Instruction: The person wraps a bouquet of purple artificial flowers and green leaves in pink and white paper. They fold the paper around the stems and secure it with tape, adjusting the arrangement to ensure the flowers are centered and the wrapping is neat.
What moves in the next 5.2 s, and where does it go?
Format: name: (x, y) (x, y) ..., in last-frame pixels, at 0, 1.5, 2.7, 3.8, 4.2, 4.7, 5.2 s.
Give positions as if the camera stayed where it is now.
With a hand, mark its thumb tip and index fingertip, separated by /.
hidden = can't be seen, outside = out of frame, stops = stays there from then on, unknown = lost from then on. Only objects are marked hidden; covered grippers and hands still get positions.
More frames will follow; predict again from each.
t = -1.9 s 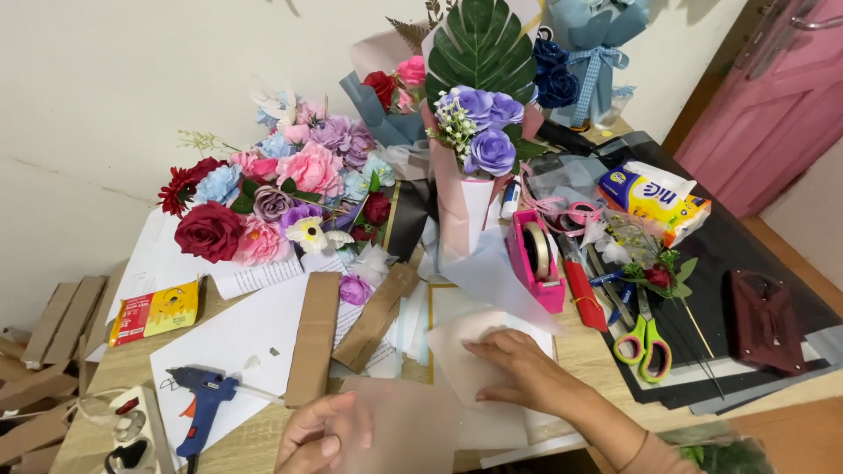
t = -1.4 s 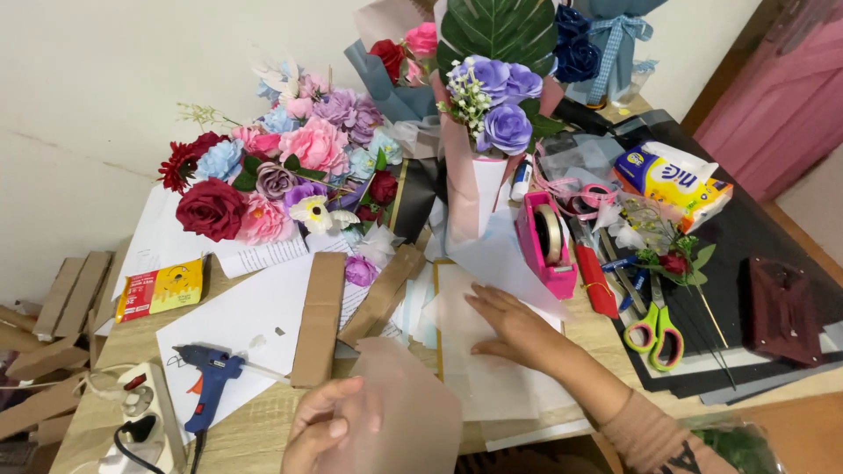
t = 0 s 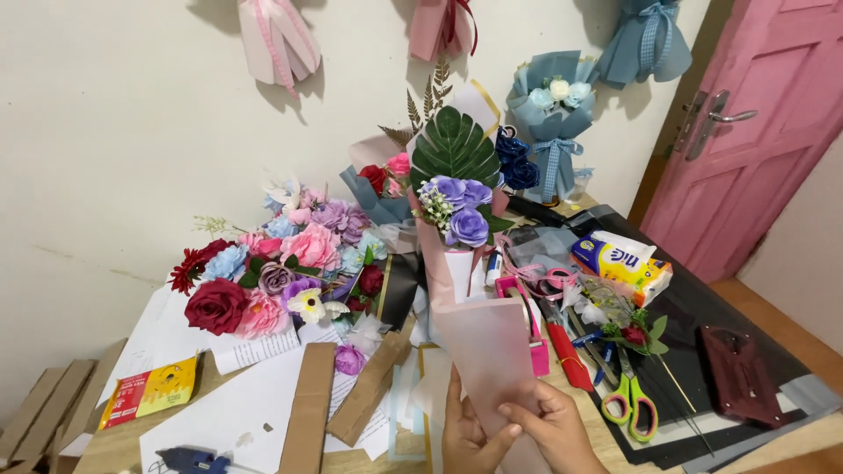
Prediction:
purple rose bouquet with monstera leaf: (460, 217) (460, 217) (461, 220) (426, 195) stops
translucent pink wrapping sheet: (490, 369) (526, 351) (559, 261) (457, 247) (452, 249) (499, 264) (491, 278)
small green leaf sprig: (495, 222) (495, 222) (502, 228) (452, 212) (463, 216) stops
left hand: (514, 426)/(454, 367) (516, 373)/(511, 365) (473, 289)/(428, 270) (460, 283)/(436, 260) (455, 286)/(407, 264) stops
right hand: (501, 407)/(502, 397) (526, 362)/(524, 367) (572, 302)/(571, 312) (482, 267)/(482, 268) (489, 264)/(490, 270) (497, 269)/(494, 267) (498, 277)/(499, 279)

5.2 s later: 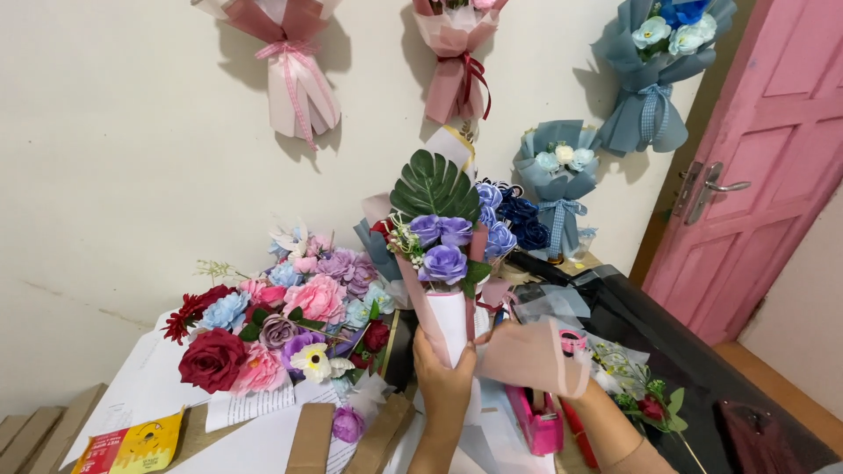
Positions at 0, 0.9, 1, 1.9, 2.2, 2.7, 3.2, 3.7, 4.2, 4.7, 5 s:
purple rose bouquet with monstera leaf: (441, 255) (457, 277) (460, 283) (461, 290) (463, 292) (464, 294) (463, 293) stops
translucent pink wrapping sheet: (529, 357) (512, 441) (507, 398) stops
small green leaf sprig: (476, 275) (494, 304) (497, 311) (502, 311) (501, 298) (503, 268) (495, 268) (483, 279) (499, 289) (515, 299) (517, 296)
left hand: (468, 349)/(420, 325) (477, 370)/(429, 345) (480, 375)/(431, 350) (479, 378)/(434, 355) (479, 380)/(432, 358) (481, 384)/(434, 359) (480, 384)/(436, 355) (481, 384)/(438, 355) (481, 383)/(436, 354) (480, 382)/(437, 354) (477, 380)/(430, 353)
right hand: (509, 338)/(510, 341) (484, 399)/(485, 387) (493, 384)/(496, 358) (492, 322)/(497, 286) (506, 305)/(504, 281) (516, 270)/(500, 256) (505, 273)/(491, 256) (488, 281)/(474, 274) (466, 288)/(468, 286) (499, 310)/(499, 304) (510, 307)/(511, 297)

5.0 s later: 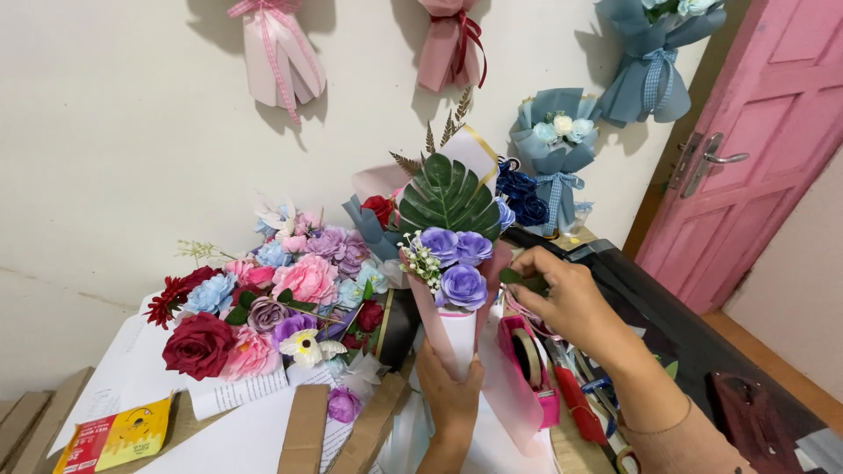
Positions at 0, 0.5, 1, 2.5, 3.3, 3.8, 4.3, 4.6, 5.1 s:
small green leaf sprig: (522, 279) (486, 279) (490, 279) (488, 283) (488, 281) hidden hidden hidden (492, 292)
right hand: (512, 290)/(514, 280) (487, 293)/(476, 275) (492, 292)/(478, 267) (494, 299)/(464, 252) (499, 291)/(463, 242) (480, 298)/(464, 239) (478, 297)/(468, 243) (473, 295)/(463, 242) (499, 308)/(510, 246)

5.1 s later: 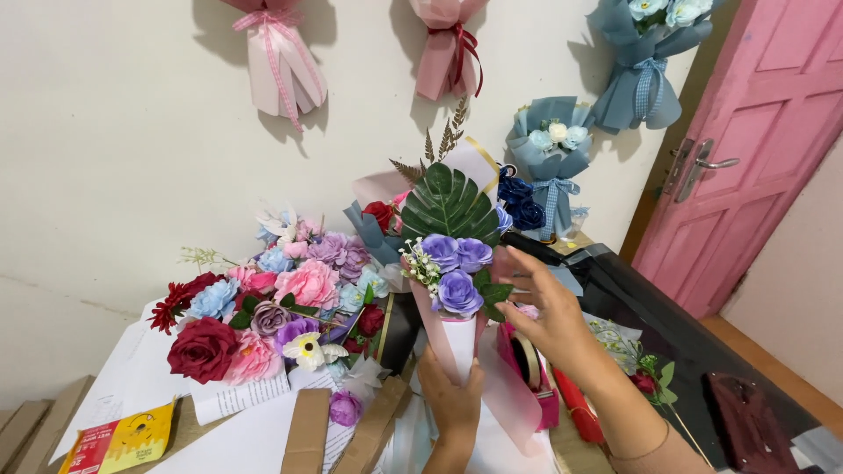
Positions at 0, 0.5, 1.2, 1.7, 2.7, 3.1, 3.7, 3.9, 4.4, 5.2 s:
purple rose bouquet with monstera leaf: (453, 278) (446, 279) (441, 283) (436, 269) (447, 267) (455, 263) (420, 271) (423, 268) stops
translucent pink wrapping sheet: (508, 394) (508, 394) (508, 394) (508, 394) (527, 372) (524, 397) (517, 398) (503, 404) (502, 415) (494, 400)
small green leaf sprig: (491, 294) (485, 295) (481, 309) (472, 279) (484, 278) (492, 276) (457, 277) stops
left hand: (474, 366)/(430, 344) (471, 366)/(426, 349) (466, 361)/(420, 336) (461, 342)/(419, 329) (467, 354)/(406, 339) (487, 350)/(420, 320) (456, 344)/(403, 333) (462, 340)/(397, 327) (461, 339)/(404, 322) (463, 346)/(408, 332)
right hand: (498, 307)/(508, 247) (523, 305)/(532, 272) (525, 402)/(537, 375) (525, 424)/(532, 381) outside/(503, 451) outside outside outside outside (475, 428)/(491, 384)

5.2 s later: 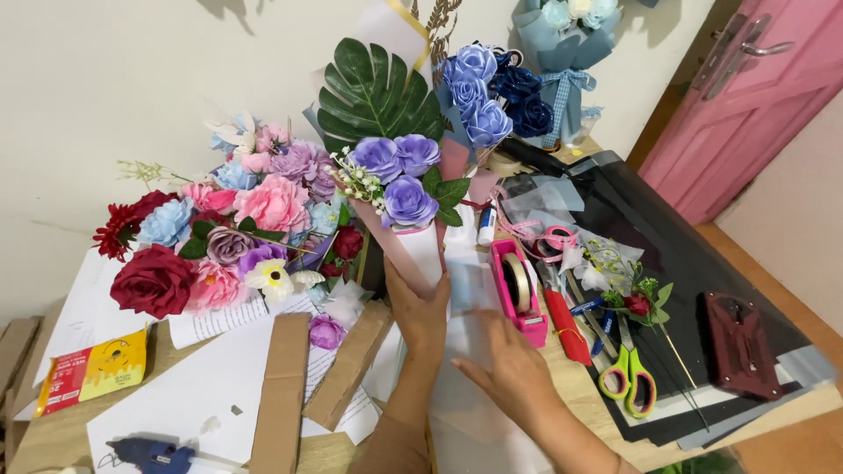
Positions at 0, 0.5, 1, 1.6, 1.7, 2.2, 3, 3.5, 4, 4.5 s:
purple rose bouquet with monstera leaf: (403, 184) (410, 183) (420, 187) (449, 213) (449, 216) (451, 222) (443, 248) (486, 253) (469, 241) (429, 239)
translucent pink wrapping sheet: (477, 329) (489, 322) (556, 283) (504, 291) (505, 291) (505, 305) (493, 328) (550, 331) (538, 306) (493, 316)
small green leaf sprig: (447, 195) (457, 197) (441, 196) (463, 214) (463, 217) (475, 233) (462, 292) (526, 302) (510, 282) (459, 267)
left hand: (445, 275)/(384, 260) (444, 281)/(389, 254) (465, 316)/(435, 278) (488, 362)/(451, 294) (491, 377)/(455, 296) (507, 343)/(429, 287) (497, 348)/(424, 296) (510, 341)/(429, 300) (504, 335)/(421, 298) (478, 329)/(417, 294)
right hand: (455, 360)/(474, 315) (519, 351)/(498, 292) (561, 316)/(577, 287) (514, 294)/(524, 260) (514, 299)/(524, 262) (512, 308)/(530, 277) (505, 345)/(503, 306) (516, 344)/(514, 349) (509, 332)/(508, 341) (504, 357)/(499, 309)

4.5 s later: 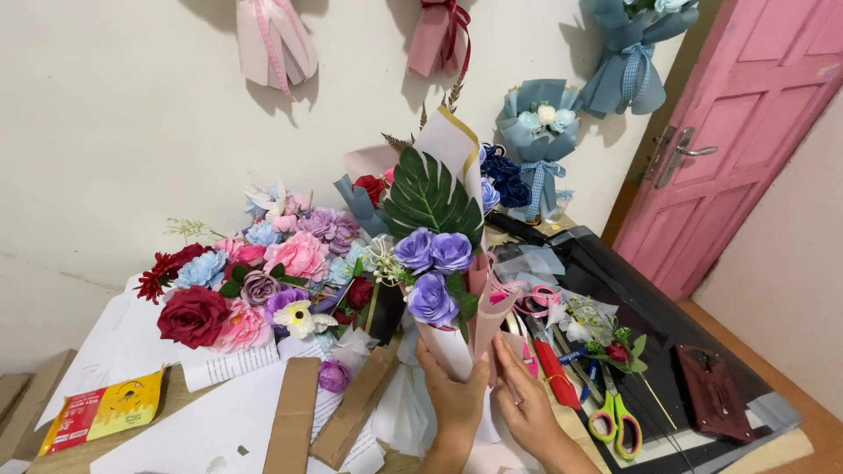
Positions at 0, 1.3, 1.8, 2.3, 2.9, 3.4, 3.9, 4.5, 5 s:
purple rose bouquet with monstera leaf: (439, 279) (489, 306) (501, 309) (501, 316) (493, 314) (506, 314) (515, 307) (513, 298) (510, 295)
translucent pink wrapping sheet: (493, 345) (478, 367) (488, 354) (490, 357) (481, 358) (494, 363) (509, 358) (538, 356) (532, 346)
piece of clear tape: hidden hidden hidden (527, 346) (526, 364) (531, 363) (534, 358) (504, 354) (499, 348)
left hand: (481, 354)/(427, 328) (467, 360)/(472, 335) (477, 350)/(487, 333) (476, 357)/(489, 350) (471, 358)/(489, 358) (480, 358)/(486, 336) (489, 354)/(484, 326) (515, 353)/(496, 325) (510, 361)/(483, 318)
right hand: (503, 384)/(498, 339) (522, 348)/(526, 359) (523, 352)/(523, 357) (526, 347)/(540, 360) (528, 373)/(540, 388) (533, 377)/(539, 381) (535, 380)/(544, 387) (519, 367)/(507, 366) (507, 351)/(499, 348)

